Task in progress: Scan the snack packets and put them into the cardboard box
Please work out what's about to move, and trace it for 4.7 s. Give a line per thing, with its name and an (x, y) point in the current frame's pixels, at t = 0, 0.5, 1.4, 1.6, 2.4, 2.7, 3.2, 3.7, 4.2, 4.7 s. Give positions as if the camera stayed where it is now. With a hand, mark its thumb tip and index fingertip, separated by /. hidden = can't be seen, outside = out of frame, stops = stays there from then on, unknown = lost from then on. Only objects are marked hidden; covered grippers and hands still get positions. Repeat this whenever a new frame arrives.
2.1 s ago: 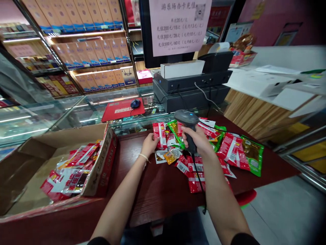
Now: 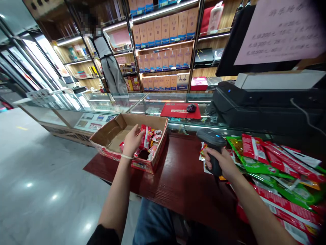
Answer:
black barcode scanner: (212, 146) (235, 141) (262, 144) (259, 144) (239, 145) (228, 147) (234, 145) (226, 140) (234, 146) outside
red and orange snack pouch: (203, 149) (203, 149) (215, 148) (214, 149) (193, 136) (194, 135) (195, 129) (151, 121) (141, 135) (132, 148)
left hand: (144, 131)/(139, 123) (167, 130)/(168, 124) (221, 160)/(216, 146) (220, 160)/(214, 147) (197, 142)/(193, 138) (199, 142)/(194, 137) (198, 136)/(196, 130) (149, 128)/(145, 118) (149, 133)/(150, 127) (244, 174)/(247, 167)
right hand: (206, 148)/(210, 156) (226, 143)/(230, 147) (254, 143)/(254, 146) (252, 143)/(252, 146) (232, 146)/(236, 148) (220, 150)/(227, 157) (226, 146)/(229, 152) (218, 142)/(221, 148) (226, 149)/(228, 152) outside

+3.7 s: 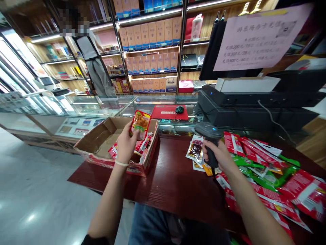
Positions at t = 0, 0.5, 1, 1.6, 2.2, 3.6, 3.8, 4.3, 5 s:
black barcode scanner: (209, 139) (215, 144) outside outside outside (205, 146) (207, 144) (207, 145) (221, 139)
red and orange snack pouch: (141, 124) (131, 139) (122, 153) stops
long red snack packet: hidden hidden (266, 222) (271, 221) (224, 188) (180, 143) (179, 143) (148, 126) (142, 142)
left hand: (138, 131)/(134, 121) (139, 136)/(139, 130) (225, 168)/(227, 161) (261, 230)/(265, 206) (217, 195)/(211, 174) (179, 145)/(178, 143) (179, 145)/(178, 143) (142, 131)/(140, 122) (166, 136)/(169, 130)
right hand: (202, 141)/(205, 146) (209, 147)/(211, 149) (317, 222)/(325, 229) outside outside (200, 151)/(203, 151) (203, 148)/(207, 150) (201, 147)/(206, 153) (215, 140)/(217, 145)

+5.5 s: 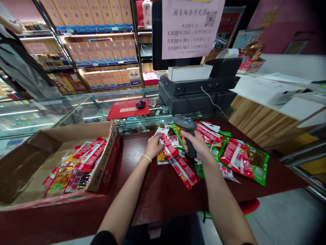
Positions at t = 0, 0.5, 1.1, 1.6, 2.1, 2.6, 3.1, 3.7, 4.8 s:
black barcode scanner: (187, 131) (190, 129) (183, 132) (171, 137) (167, 140) (170, 137) (167, 141) (168, 140) (181, 132)
long red snack packet: (168, 145) (170, 149) (143, 139) (138, 138) (138, 136) (140, 134) (82, 130) hidden (75, 147)
white packet with dark brown snack: (160, 134) (160, 134) (160, 134) (160, 134) (160, 134) (160, 134) (160, 134) (160, 134) (158, 142)
left hand: (164, 144)/(162, 136) (165, 149)/(174, 143) (142, 136)/(142, 137) (138, 140)/(134, 138) (138, 140)/(136, 140) (139, 136)/(136, 136) (69, 137)/(66, 132) (79, 141)/(81, 134) (157, 144)/(155, 142)
right hand: (181, 131)/(185, 136) (185, 130)/(185, 133) (178, 133)/(180, 135) (166, 140)/(171, 141) (161, 146)/(167, 148) (165, 141)/(170, 143) (160, 146)/(166, 149) (163, 143)/(167, 145) (177, 134)/(179, 136)

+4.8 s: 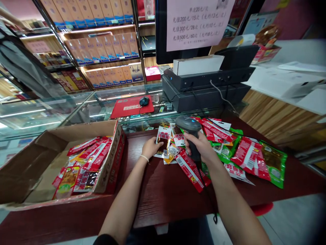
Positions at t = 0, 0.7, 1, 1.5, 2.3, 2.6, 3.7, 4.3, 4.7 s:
black barcode scanner: (190, 131) (178, 136) (175, 139) (181, 136) (162, 142) (144, 141) (241, 179) (199, 150) (167, 137)
white packet with dark brown snack: (163, 141) (144, 133) (142, 133) (143, 127) (64, 138) (81, 153) (85, 152) stops
long red snack packet: (190, 169) (190, 169) (190, 169) (190, 169) (190, 169) (190, 169) (197, 176) (149, 138) (137, 138)
left hand: (163, 143)/(160, 141) (148, 135)/(146, 133) (146, 135)/(145, 135) (147, 132)/(142, 129) (62, 143)/(62, 138) (76, 152)/(77, 144) (189, 173)/(200, 168) (148, 137)/(147, 137) (141, 141)/(137, 138)
right hand: (185, 134)/(187, 136) (174, 139)/(179, 139) (170, 144)/(177, 147) (174, 140)/(181, 141) (155, 146)/(160, 148) (138, 148)/(143, 145) (231, 184)/(236, 184) (193, 157)/(197, 159) (163, 144)/(168, 142)

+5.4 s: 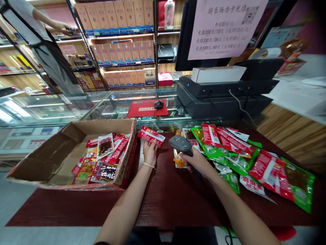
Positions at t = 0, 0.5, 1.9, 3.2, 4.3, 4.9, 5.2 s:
black barcode scanner: (182, 148) (189, 145) (192, 142) (204, 143) (188, 150) (189, 149) (193, 146)
long red snack packet: (151, 136) (157, 136) (104, 151) stops
small yellow and white snack packet: (179, 161) (179, 161) (179, 161) (168, 143) (162, 139) (162, 139) (166, 135)
left hand: (156, 140)/(152, 138) (162, 141)/(158, 138) (139, 143)/(142, 135) (170, 143)/(169, 142) (161, 140)/(161, 138) (161, 139)/(160, 138) (164, 135)/(162, 136)
right hand: (180, 154)/(181, 151) (185, 148)/(189, 148) (186, 146)/(189, 148) (199, 146)/(200, 149) (184, 156)/(187, 154) (185, 154)/(188, 153) (187, 151)/(191, 155)

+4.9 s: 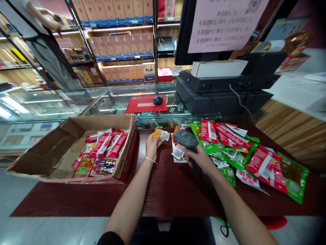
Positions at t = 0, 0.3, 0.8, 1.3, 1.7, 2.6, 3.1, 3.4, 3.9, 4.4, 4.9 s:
black barcode scanner: (187, 144) (190, 141) (169, 138) (155, 139) (184, 134) (205, 134) (199, 136) (182, 142) (183, 143) (192, 134) (154, 132)
small yellow and white snack packet: (161, 135) (165, 130) (104, 124) (100, 145) (100, 145) (100, 145) (100, 145) (100, 145) (100, 145) (100, 145) hidden
small white and orange snack packet: (178, 152) (178, 152) (178, 152) (178, 152) (178, 152) (181, 147) (153, 133) (155, 133) (155, 133) (160, 127) (95, 128)
left hand: (160, 135)/(159, 133) (163, 130)/(161, 131) (99, 125)/(98, 118) (96, 136)/(99, 131) (134, 133)/(137, 126) (183, 153)/(178, 145) (155, 135)/(151, 131) (156, 135)/(153, 132) (156, 135)/(153, 132) (159, 130)/(157, 126) (93, 132)/(93, 124)
right hand: (183, 149)/(186, 148) (185, 145)/(189, 150) (162, 143)/(168, 143) (149, 145)/(153, 142) (179, 137)/(181, 137) (199, 136)/(200, 137) (192, 139)/(195, 141) (180, 149)/(181, 143) (179, 148)/(182, 146) (184, 137)/(186, 140) (147, 138)/(151, 137)

